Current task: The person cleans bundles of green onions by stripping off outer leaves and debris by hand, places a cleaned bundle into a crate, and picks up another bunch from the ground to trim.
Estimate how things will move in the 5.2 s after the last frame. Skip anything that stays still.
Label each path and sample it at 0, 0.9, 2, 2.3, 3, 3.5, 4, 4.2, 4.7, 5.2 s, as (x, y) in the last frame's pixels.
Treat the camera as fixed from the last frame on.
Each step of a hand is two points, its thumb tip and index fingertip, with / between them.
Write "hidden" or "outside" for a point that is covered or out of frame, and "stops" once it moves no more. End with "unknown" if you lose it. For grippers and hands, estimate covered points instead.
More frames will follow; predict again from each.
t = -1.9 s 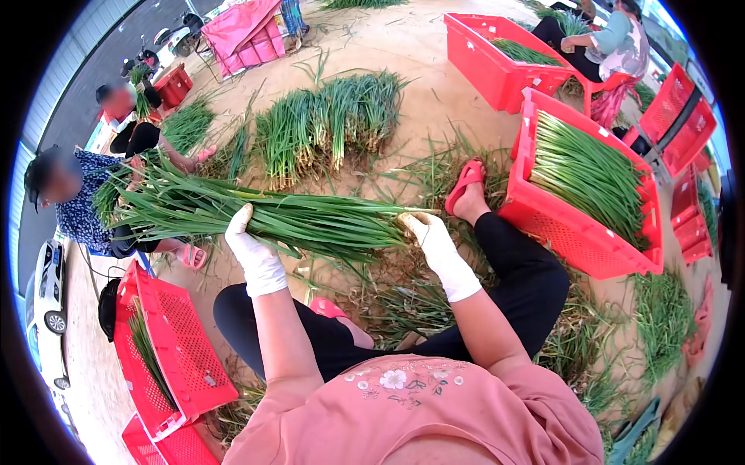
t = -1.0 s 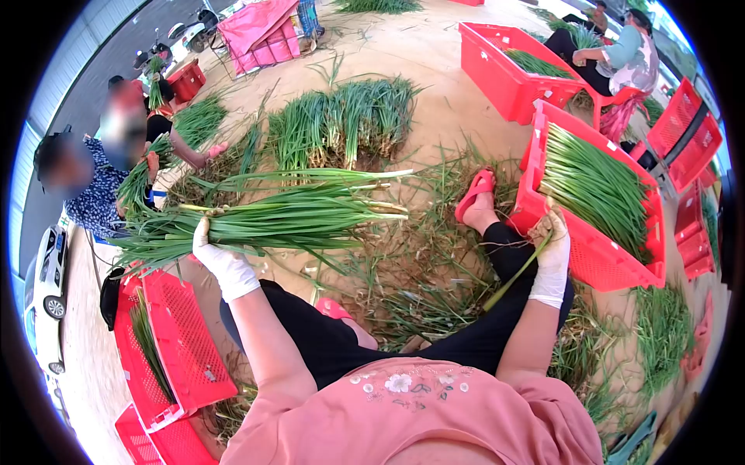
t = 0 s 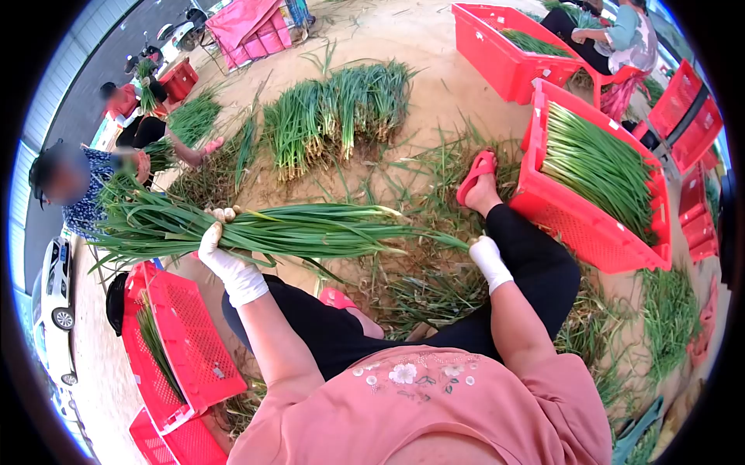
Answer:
bundle of green onions: (250, 230) (307, 227) (285, 229) (271, 247) (292, 236) (336, 189) (315, 211) (281, 215) (265, 235) (264, 231)
left hand: (216, 227)/(209, 211) (270, 212)/(272, 199) (246, 221)/(248, 206) (226, 236)/(224, 218) (255, 217)/(263, 202) (320, 170)/(328, 161) (291, 188)/(289, 167) (243, 204)/(242, 186) (220, 232)/(214, 216) (213, 232)/(209, 218)
right hand: (470, 240)/(473, 244) (438, 169)/(440, 170) (488, 223)/(490, 223) (422, 223)/(418, 245) (389, 243)/(372, 218) (353, 243)/(343, 216) (410, 196)/(407, 175) (422, 221)/(424, 229) (504, 208)/(504, 215) (404, 229)/(407, 216)

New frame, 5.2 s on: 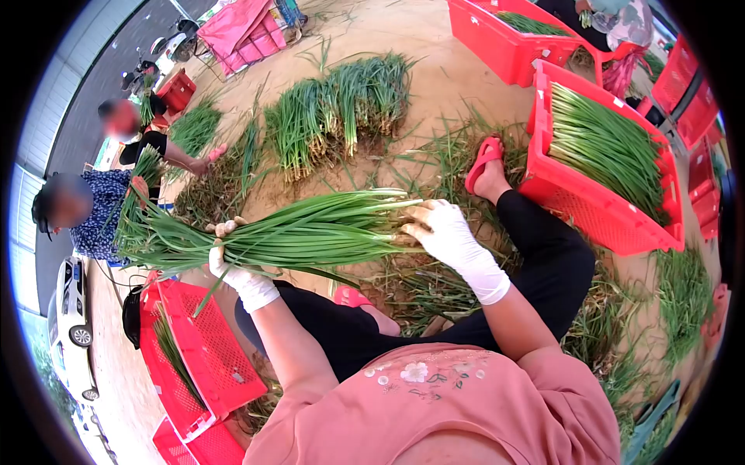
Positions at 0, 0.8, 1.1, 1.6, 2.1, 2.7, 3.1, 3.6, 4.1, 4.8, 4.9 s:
bundle of green onions: (270, 238) (263, 246) (263, 249) (269, 247) (262, 251) (296, 249) (285, 248) (291, 252) (296, 254) (276, 265) (278, 266)
left hand: (219, 243)/(214, 229) (210, 257)/(199, 236) (214, 257)/(204, 237) (226, 256)/(215, 234) (205, 259)/(197, 243) (220, 247)/(221, 236) (220, 246)/(222, 237) (225, 242)/(229, 237) (226, 243)/(231, 236) (213, 263)/(210, 246) (215, 266)/(209, 247)
right hand: (412, 225)/(414, 212) (487, 235)/(491, 231) (399, 245)/(398, 238) (375, 240)/(376, 231) (484, 237)/(488, 228) (405, 223)/(392, 213) (454, 212)/(445, 213) (419, 219)/(410, 221) (394, 244)/(381, 241) (467, 202)/(459, 191) (428, 221)/(423, 205)

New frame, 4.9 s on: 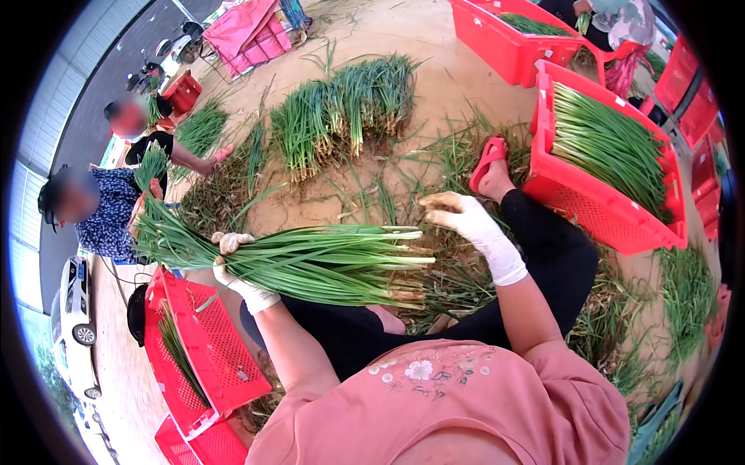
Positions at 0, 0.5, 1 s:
left hand: (223, 259)/(217, 242) (230, 265)/(222, 244) (247, 267)/(237, 244)
right hand: (433, 216)/(428, 202) (416, 219)/(420, 232) (446, 196)/(439, 204)

